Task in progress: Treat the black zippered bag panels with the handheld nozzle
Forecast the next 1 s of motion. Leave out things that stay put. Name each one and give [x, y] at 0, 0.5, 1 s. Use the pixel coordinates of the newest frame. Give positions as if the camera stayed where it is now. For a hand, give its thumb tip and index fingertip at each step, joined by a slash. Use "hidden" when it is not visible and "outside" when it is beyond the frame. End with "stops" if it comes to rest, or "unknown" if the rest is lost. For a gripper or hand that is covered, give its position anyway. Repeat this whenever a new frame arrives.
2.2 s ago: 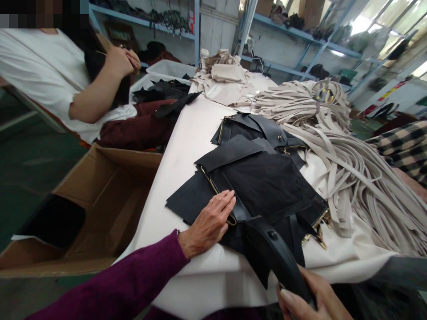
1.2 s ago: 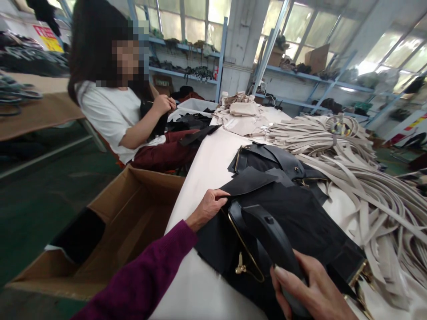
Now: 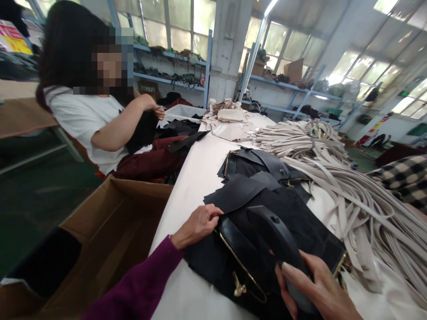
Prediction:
black handheld nozzle with hose: [279, 242] [280, 229] [281, 217]
black zippered bag panel: [257, 233] [271, 246] [261, 243]
left hand: [224, 214]/[223, 217] [249, 219]/[252, 214] [249, 223]/[255, 216]

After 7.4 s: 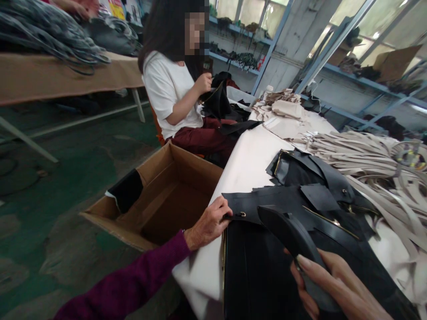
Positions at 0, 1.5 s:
black handheld nozzle with hose: [295, 240] [320, 276]
black zippered bag panel: [260, 253] [280, 287]
left hand: [229, 216]/[235, 214] [262, 216]/[250, 231]
right hand: [295, 252]/[299, 284] [329, 319]/outside

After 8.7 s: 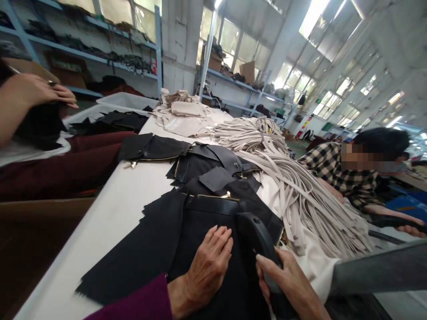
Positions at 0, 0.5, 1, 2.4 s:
black handheld nozzle with hose: [259, 240] [254, 232] [291, 225] [200, 203]
black zippered bag panel: [210, 249] [210, 249] [210, 249] [193, 253]
left hand: [226, 253]/[236, 241] [226, 250]/[236, 238] [226, 248]/[234, 240] [181, 209]/[186, 209]
right hand: [256, 253]/[260, 272] [250, 237]/[256, 256] [287, 232]/[291, 254] [197, 214]/[198, 222]

